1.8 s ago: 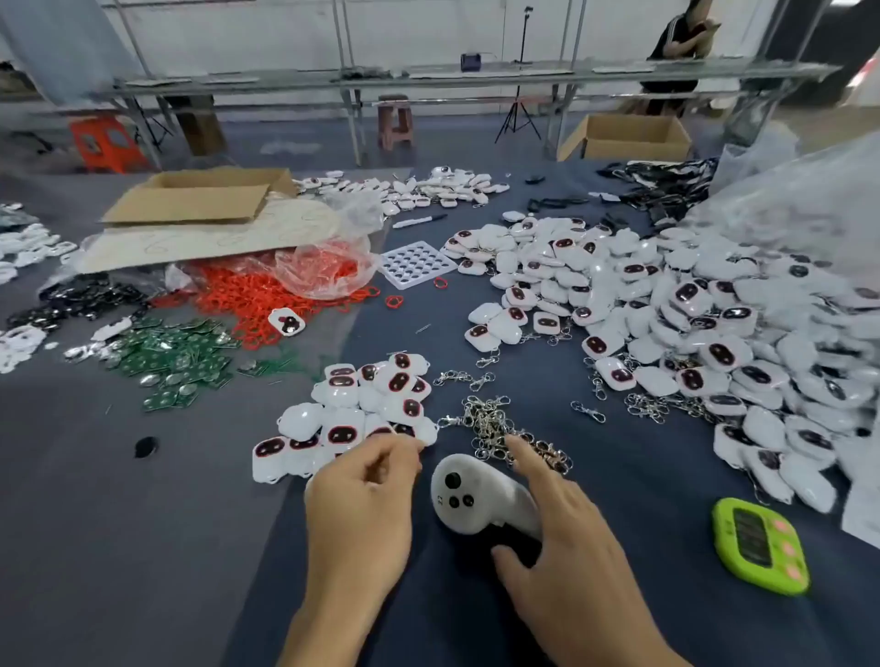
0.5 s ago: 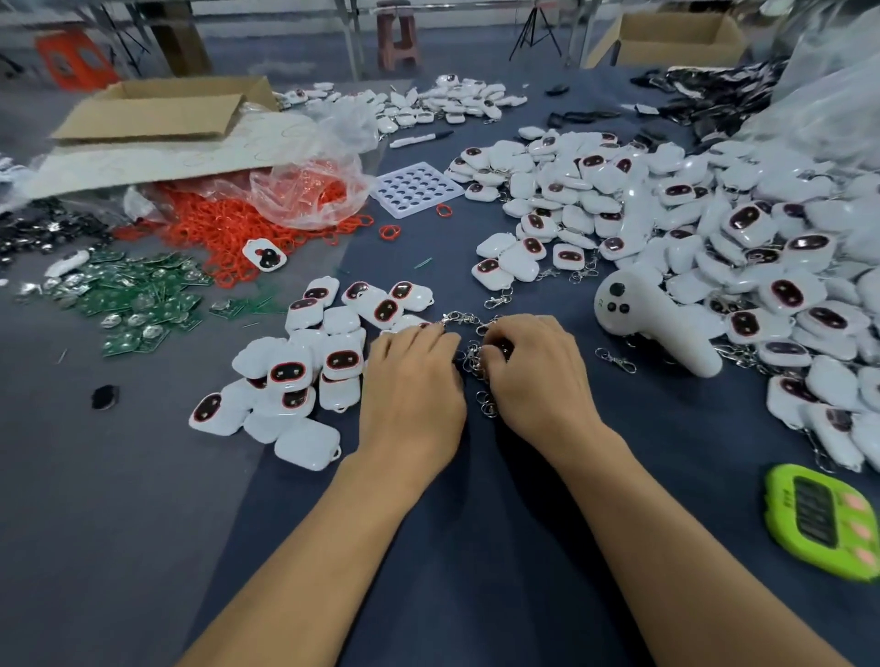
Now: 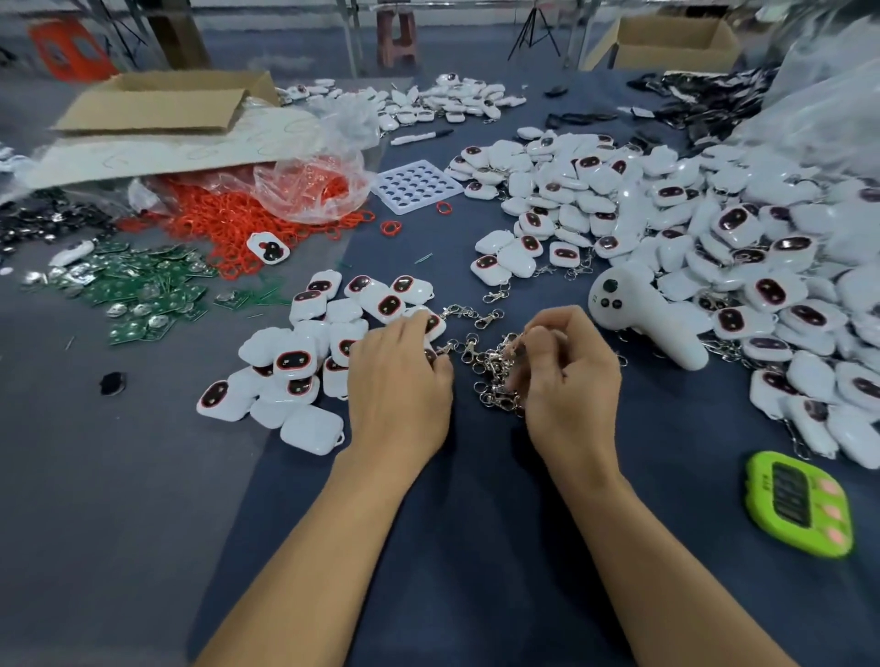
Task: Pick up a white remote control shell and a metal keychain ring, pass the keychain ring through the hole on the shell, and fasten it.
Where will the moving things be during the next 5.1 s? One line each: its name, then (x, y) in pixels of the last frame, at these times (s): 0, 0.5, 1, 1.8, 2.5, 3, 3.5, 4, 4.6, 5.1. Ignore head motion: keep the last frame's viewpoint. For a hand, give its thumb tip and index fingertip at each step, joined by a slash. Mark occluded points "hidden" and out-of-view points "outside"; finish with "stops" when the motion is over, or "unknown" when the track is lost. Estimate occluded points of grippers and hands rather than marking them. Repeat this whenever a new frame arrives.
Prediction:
white remote shell: (426, 325) (418, 328) (440, 336) (409, 335) (474, 326) (512, 308) (502, 333) (521, 319) stops
metal keychain ring with clasp: hidden hidden hidden hidden hidden (475, 353) (467, 330) (477, 327) (477, 341) (478, 334)
left hand: (438, 356)/(424, 317) (433, 339)/(428, 309) (491, 330)/(486, 323) (435, 322)/(442, 310) (464, 317)/(479, 307) (463, 348)/(468, 347) (455, 322)/(469, 319) (463, 325)/(476, 322) (475, 340)/(484, 322) (469, 337)/(479, 320)
right hand: (539, 328)/(526, 339) (486, 310)/(473, 320) (492, 307)/(486, 315) (453, 328)/(452, 324) (466, 336)/(464, 315) (521, 297)/(521, 295) (470, 350)/(475, 326) (480, 337)/(501, 320) stops

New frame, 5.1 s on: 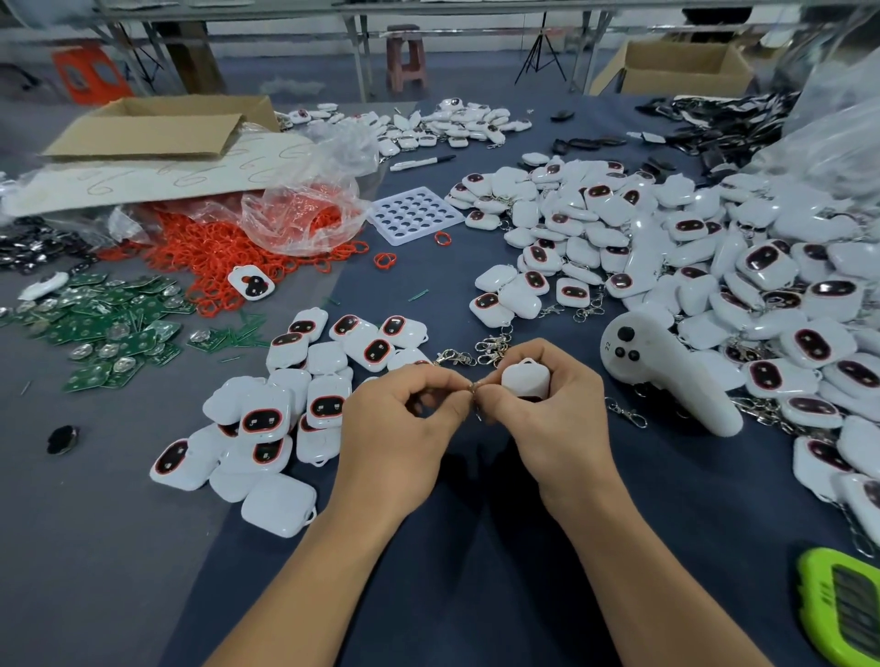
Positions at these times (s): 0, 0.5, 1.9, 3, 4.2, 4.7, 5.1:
white remote shell: (525, 380) (522, 382) (509, 396) (490, 405) (499, 392) (491, 391) (498, 379)
metal keychain ring with clasp: (474, 392) (474, 399) (473, 420) (453, 421) (469, 399) (458, 400) (465, 390)
left hand: (464, 394)/(475, 378) (463, 413)/(481, 398) (470, 436)/(477, 430) (458, 430)/(454, 437) (478, 410)/(478, 398) (455, 408)/(448, 424) (461, 394)/(477, 416)
right hand: (476, 395)/(496, 380) (479, 404)/(492, 389) (474, 420)/(477, 405) (487, 405)/(480, 391) (501, 398)/(490, 375) (489, 395)/(478, 375) (498, 384)/(489, 360)

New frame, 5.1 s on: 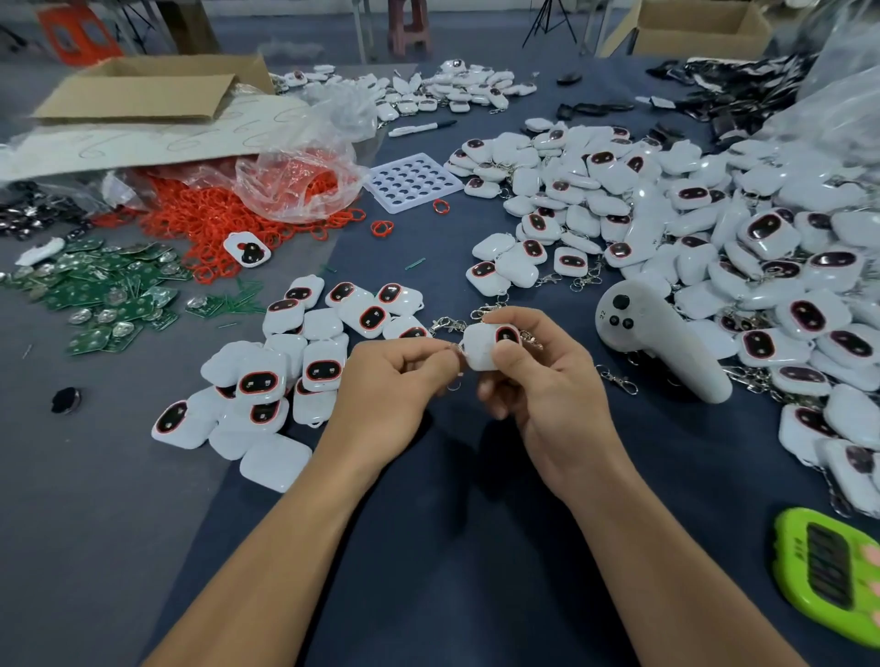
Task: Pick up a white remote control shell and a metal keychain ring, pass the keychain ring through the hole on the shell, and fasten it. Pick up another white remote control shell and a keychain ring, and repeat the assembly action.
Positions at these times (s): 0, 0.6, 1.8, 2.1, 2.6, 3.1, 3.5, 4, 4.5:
white remote shell: (491, 345) (490, 346) (489, 350) (484, 355) (510, 327) hidden hidden hidden hidden
white remote shell: (407, 330) (407, 330) (407, 330) (407, 330) (415, 337) (431, 339) (435, 357) (506, 362) (510, 407)
metal keychain ring with clasp: (458, 355) (457, 353) (455, 359) (452, 361) (491, 366) hidden hidden hidden hidden
left hand: (454, 358)/(468, 379) (454, 356)/(455, 369) (450, 362)/(446, 386) (444, 366)/(440, 391) (426, 362)/(419, 317) (423, 341)/(434, 334) (412, 327)/(433, 336) (466, 368)/(475, 327) (471, 404)/(482, 416)
right hand: (491, 350)/(482, 326) (491, 347)/(480, 323) (489, 351)/(479, 327) (481, 360)/(475, 338) (495, 350)/(509, 331) (500, 361)/(496, 314) (467, 386)/(453, 352) (489, 363)/(501, 354) (507, 416)/(501, 413)

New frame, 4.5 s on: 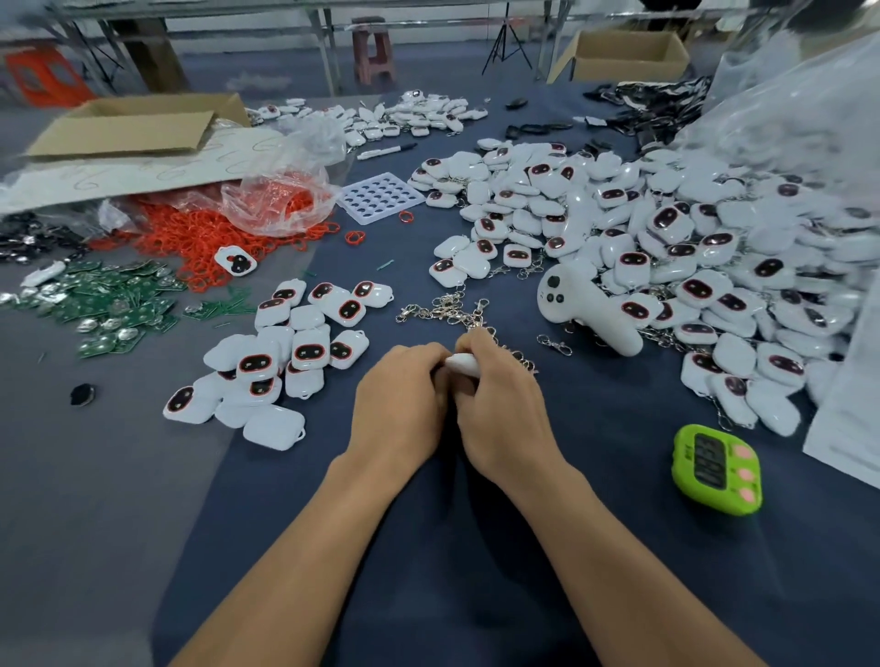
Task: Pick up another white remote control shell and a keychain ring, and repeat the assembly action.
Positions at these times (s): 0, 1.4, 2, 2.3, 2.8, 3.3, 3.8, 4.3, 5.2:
white remote shell: (463, 364) (467, 349) (480, 347) (477, 349) (469, 355) (426, 371) (463, 334) (439, 346) (434, 364)
metal keychain ring with clasp: hidden (432, 360) (442, 360) (443, 362) (440, 368) (430, 371) (421, 374) (412, 376) (417, 369)
left hand: (436, 371)/(446, 380) (425, 344)/(438, 338) (434, 355)/(444, 350) (433, 362)/(448, 353) (433, 376)/(447, 364) (362, 341)/(360, 324) (403, 381)/(393, 388) (413, 388)/(411, 382) (411, 385)/(405, 391)
right hand: (464, 377)/(458, 373) (438, 353)/(440, 353) (450, 354)/(448, 354) (449, 361)/(444, 361) (450, 368)/(438, 365) (424, 383)/(409, 369) (458, 346)/(451, 326) (425, 350)/(431, 338) (434, 366)/(422, 359)

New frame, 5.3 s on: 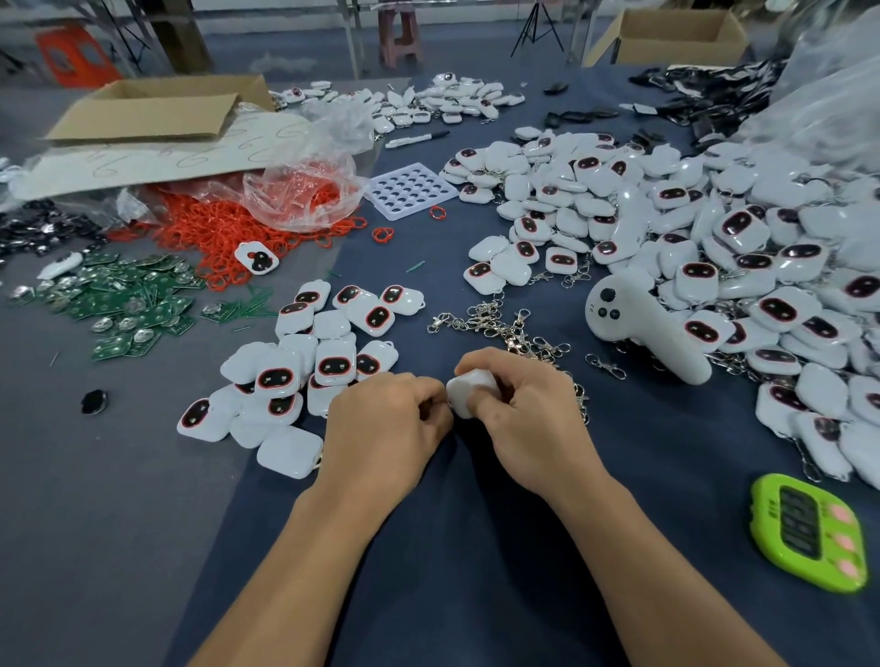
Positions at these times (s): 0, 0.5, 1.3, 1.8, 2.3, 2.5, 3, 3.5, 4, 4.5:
white remote shell: (472, 392) (489, 380) (483, 371) (486, 368) (482, 378) (487, 370) (484, 374) (487, 370) (477, 381) (494, 360)
metal keychain ring with clasp: (453, 390) (458, 387) (452, 377) (456, 376) (454, 393) (457, 385) (454, 390) (459, 383) (449, 397) (461, 366)
left hand: (444, 406)/(434, 417) (450, 389)/(464, 385) (446, 379)/(463, 396) (456, 380)/(475, 380) (443, 401)/(439, 421) (451, 391)/(455, 406) (452, 393)/(444, 418) (460, 388)/(474, 402) (445, 402)/(433, 436) (414, 395)/(401, 346)
right hand: (466, 390)/(459, 385) (490, 383)/(476, 366) (481, 373)/(472, 352) (486, 367)/(474, 348) (481, 380)/(465, 359) (487, 369)/(472, 350) (483, 374)/(467, 356) (496, 364)/(473, 350) (480, 376)/(463, 360) (491, 368)/(477, 356)

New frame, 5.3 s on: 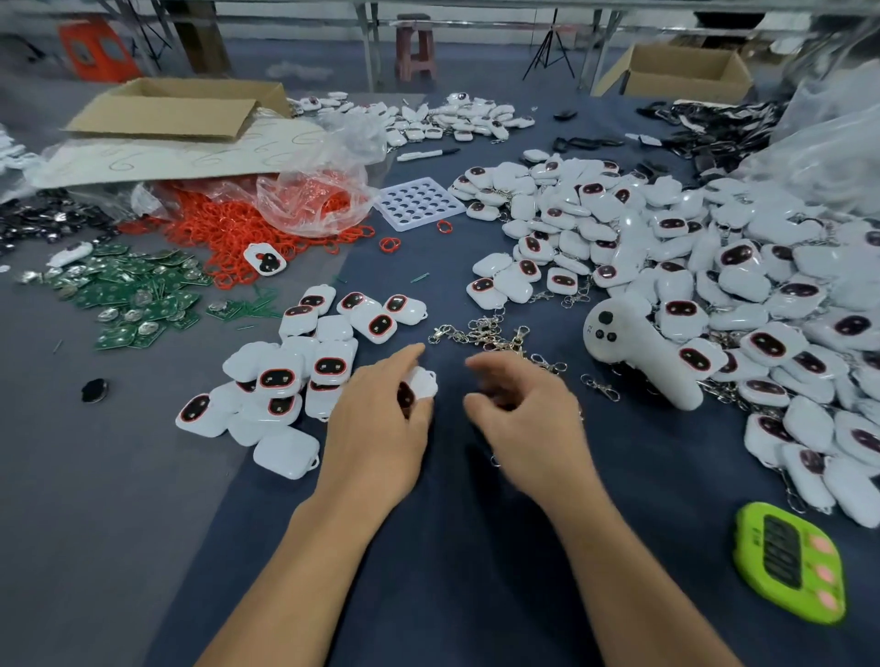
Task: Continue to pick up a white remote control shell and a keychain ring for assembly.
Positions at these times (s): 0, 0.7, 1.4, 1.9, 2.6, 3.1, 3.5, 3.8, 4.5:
white remote shell: (417, 388) (507, 360) (501, 399) (514, 385) (495, 404) stops
metal keychain ring with clasp: (495, 459) (511, 461) (458, 393) (456, 393) (446, 404) (448, 397) (451, 405) stops
left hand: (424, 389)/(423, 339) (501, 474)/(511, 446) (437, 395)/(449, 401) (448, 395)/(462, 381) (436, 398)/(457, 386) (439, 399)/(452, 388) (439, 405)/(456, 393) (442, 414)/(457, 400) (438, 418)/(451, 407)
right hand: (465, 398)/(461, 366) (499, 355)/(500, 359) (461, 403)/(464, 373) (458, 385)/(459, 388) (450, 402)/(443, 403) (452, 397)/(448, 400) (459, 402)/(451, 403) stops

